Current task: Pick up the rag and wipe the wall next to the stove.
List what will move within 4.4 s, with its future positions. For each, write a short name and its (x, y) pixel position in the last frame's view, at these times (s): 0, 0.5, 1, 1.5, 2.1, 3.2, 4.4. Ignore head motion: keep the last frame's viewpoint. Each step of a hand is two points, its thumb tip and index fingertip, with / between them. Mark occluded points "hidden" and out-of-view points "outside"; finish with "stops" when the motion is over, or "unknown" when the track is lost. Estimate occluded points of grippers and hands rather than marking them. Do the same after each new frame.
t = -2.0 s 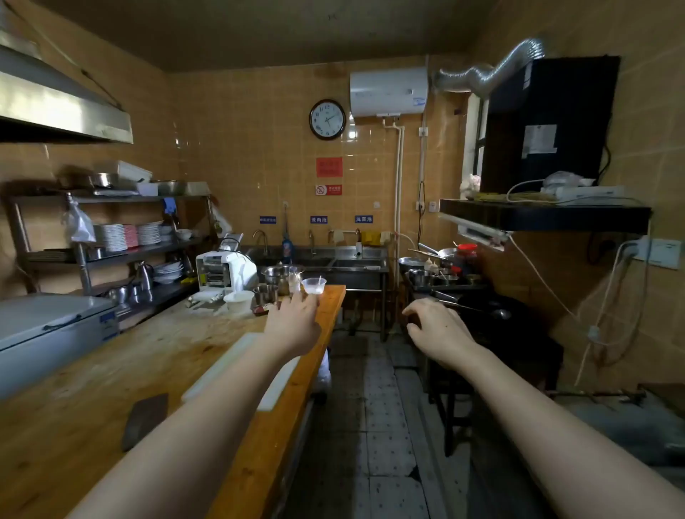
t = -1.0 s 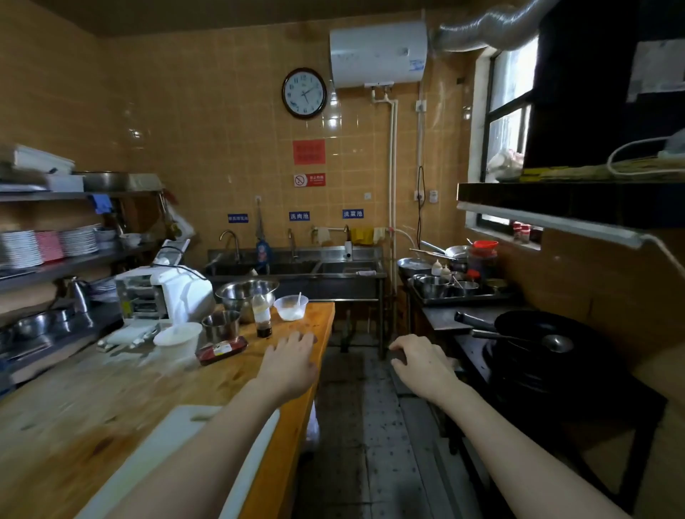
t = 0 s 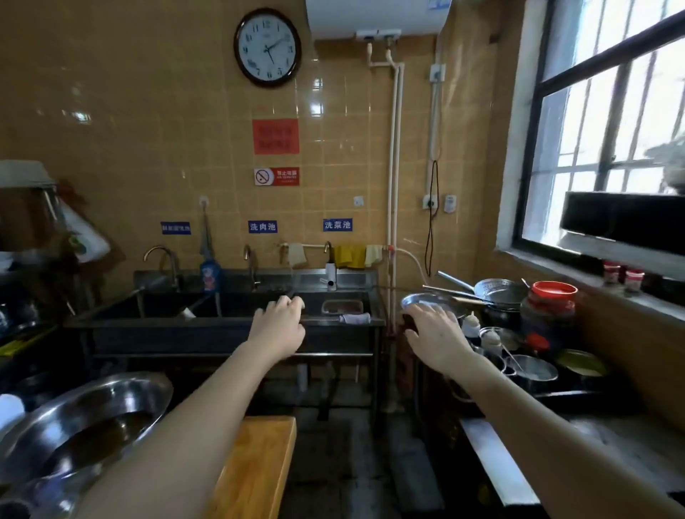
gray cleaning rag: (355, 318) (355, 318) (355, 318) (355, 318) (355, 318) (355, 306) (541, 319)
left hand: (299, 322)/(303, 304) (328, 280)/(328, 272) (329, 271)/(330, 268) (324, 292)/(326, 291) (322, 309)/(325, 307) (331, 299)/(333, 298) (488, 299)/(496, 297)
right hand: (408, 330)/(400, 311) (389, 282)/(387, 273) (375, 279)/(371, 274) (359, 299)/(356, 295) (353, 320)/(349, 315) (364, 300)/(362, 297) (556, 317)/(556, 314)

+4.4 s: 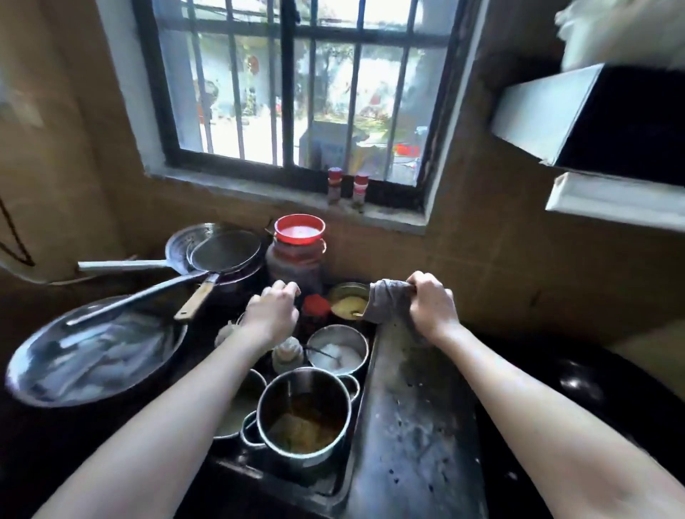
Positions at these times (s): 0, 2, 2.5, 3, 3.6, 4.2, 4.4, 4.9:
gray cleaning rag: (390, 302) (604, 336) (602, 278) (601, 226) (614, 281) (543, 242) (583, 285) (550, 191)
left hand: (292, 305)/(296, 291) (543, 333)/(539, 319) unknown
right hand: (420, 295)/(408, 286) (619, 316)/(612, 317) unknown

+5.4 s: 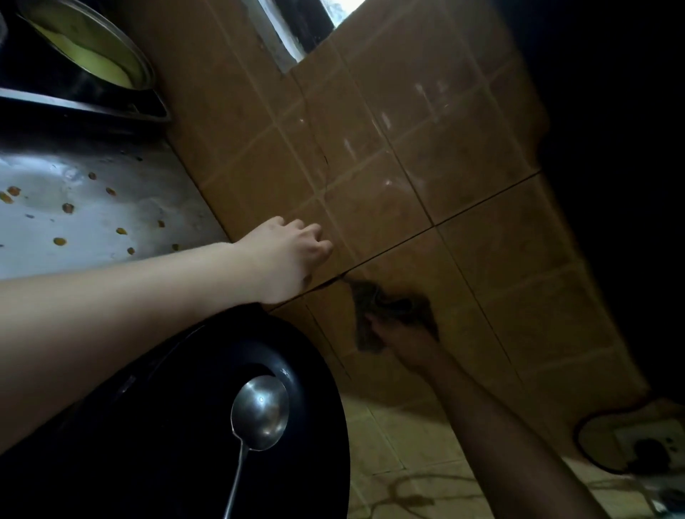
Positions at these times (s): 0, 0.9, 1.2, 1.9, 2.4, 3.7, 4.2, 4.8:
gray cleaning rag: (392, 315) (484, 223) (502, 320) (462, 228) (399, 125) (415, 343) (512, 308) (453, 375)
left hand: (317, 262)/(331, 245) (333, 259)/(347, 244) (368, 270)/(386, 247) (298, 186)/(317, 174) (213, 125)/(234, 121) (340, 309)/(340, 292) (377, 340)/(378, 320) (374, 337)/(377, 319)
right hand: (375, 340)/(367, 319) (467, 259)/(464, 214) (506, 347)/(480, 319) (459, 250)/(443, 216) (393, 142)/(388, 108) (415, 365)/(393, 337) (508, 339)/(490, 297) (468, 402)/(433, 385)

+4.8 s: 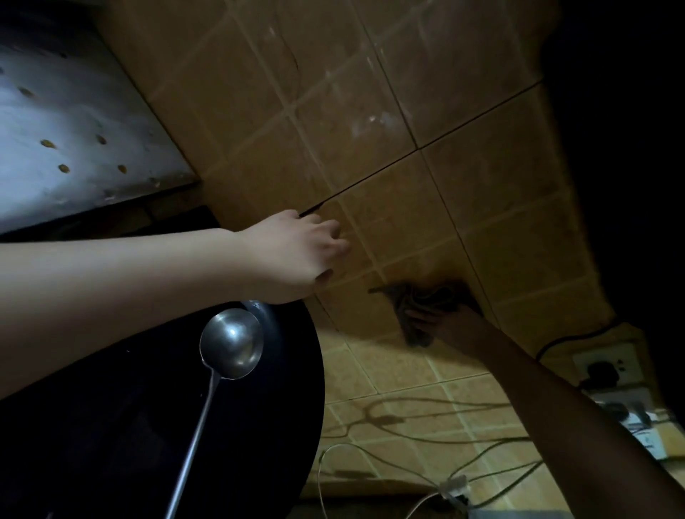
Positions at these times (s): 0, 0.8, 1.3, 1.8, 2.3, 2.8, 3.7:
gray cleaning rag: (428, 308) (404, 154) (442, 277) (447, 298) (507, 334) outside outside
left hand: (346, 263)/(351, 246) (255, 192)/(271, 177) (262, 204)/(275, 204) (50, 162)/(95, 160) unknown
right hand: (441, 332)/(408, 318) (407, 189)/(384, 152) (432, 294)/(413, 265) (436, 332)/(413, 271) (472, 371)/(458, 275) outside outside

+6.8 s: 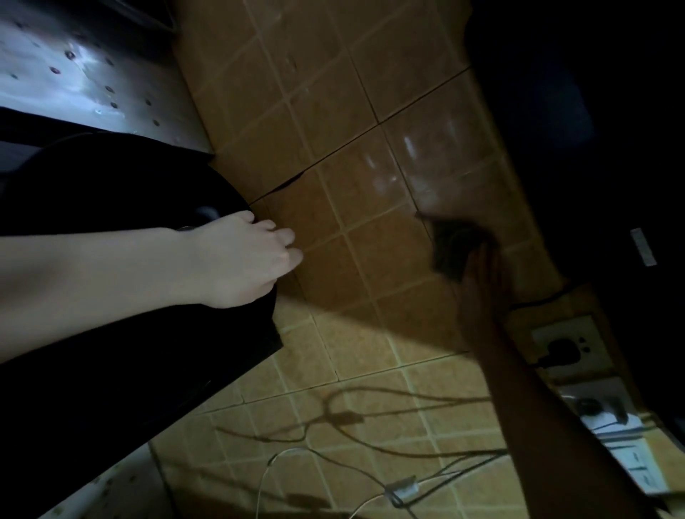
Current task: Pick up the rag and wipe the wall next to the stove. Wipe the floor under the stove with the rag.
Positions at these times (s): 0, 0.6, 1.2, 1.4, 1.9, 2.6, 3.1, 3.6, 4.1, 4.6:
gray cleaning rag: hidden (350, 332) (347, 353) (323, 392) outside outside outside outside outside (109, 516)

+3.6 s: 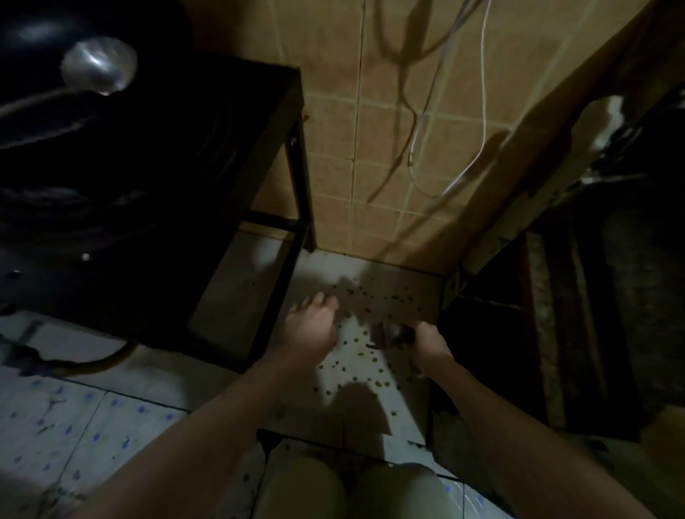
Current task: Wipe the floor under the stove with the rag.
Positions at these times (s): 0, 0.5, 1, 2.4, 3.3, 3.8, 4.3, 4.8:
gray cleaning rag: (393, 336) (380, 319) (371, 296) (347, 280) (371, 294) (390, 306) (402, 324) (333, 315)
left hand: (328, 316)/(335, 305) (337, 318)/(339, 306) (335, 312)/(339, 301) (306, 310)/(307, 300) (323, 312)/(325, 304) (339, 319)/(343, 310) (344, 325)/(348, 318) (298, 335)/(298, 325)
right hand: (415, 345)/(404, 333) (392, 319)/(387, 315) (382, 296)/(377, 293) (348, 292)/(342, 284) (363, 304)/(360, 297) (388, 313)/(384, 304) (398, 331)/(396, 323) (331, 327)/(323, 321)

